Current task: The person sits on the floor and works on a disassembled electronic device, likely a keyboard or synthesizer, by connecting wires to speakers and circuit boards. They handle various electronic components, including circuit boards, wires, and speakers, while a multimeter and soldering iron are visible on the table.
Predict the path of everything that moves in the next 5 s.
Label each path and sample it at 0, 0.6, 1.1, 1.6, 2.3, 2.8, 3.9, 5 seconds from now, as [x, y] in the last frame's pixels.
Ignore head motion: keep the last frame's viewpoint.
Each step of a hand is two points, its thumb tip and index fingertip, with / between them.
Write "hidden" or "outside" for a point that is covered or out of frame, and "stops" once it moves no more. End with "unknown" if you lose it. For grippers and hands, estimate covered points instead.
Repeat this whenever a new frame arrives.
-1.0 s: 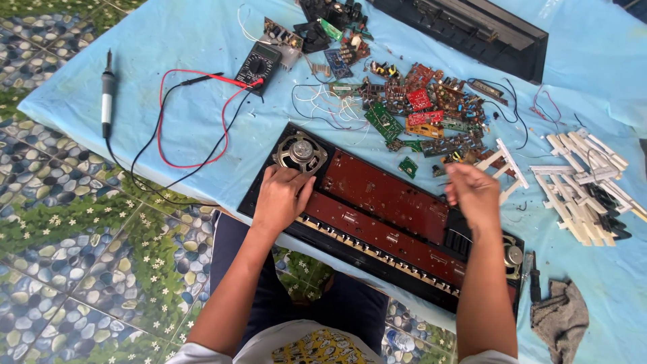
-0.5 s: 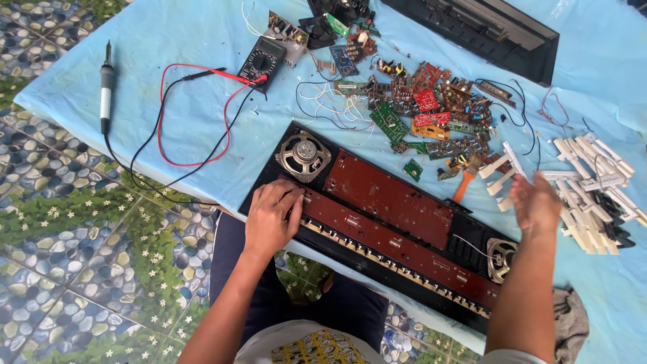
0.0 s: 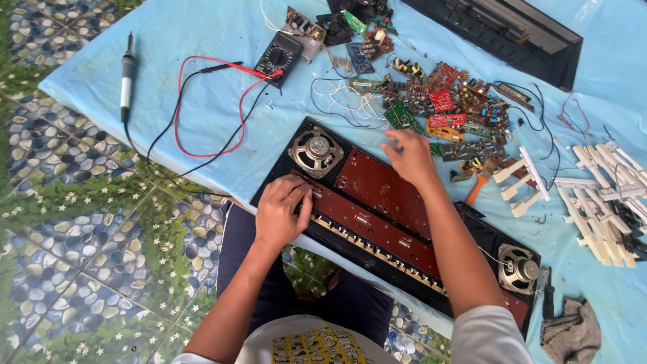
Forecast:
short thin white wire: hidden [391, 147] [401, 179] [376, 188] [347, 172] [331, 162] stops
left hand: [310, 188]/[312, 187] [307, 190]/[308, 187] [330, 181]/[321, 155] [342, 183]/[347, 172] [301, 174]/[305, 168] [302, 170]/[298, 153] [300, 168]/[300, 162] [302, 170]/[302, 163]
right hand: [383, 148]/[385, 134] [397, 134]/[398, 130] [391, 156]/[389, 152] [369, 184]/[368, 182] [346, 171]/[342, 167] [333, 163]/[329, 159] [338, 163]/[337, 159] [333, 163]/[332, 159]

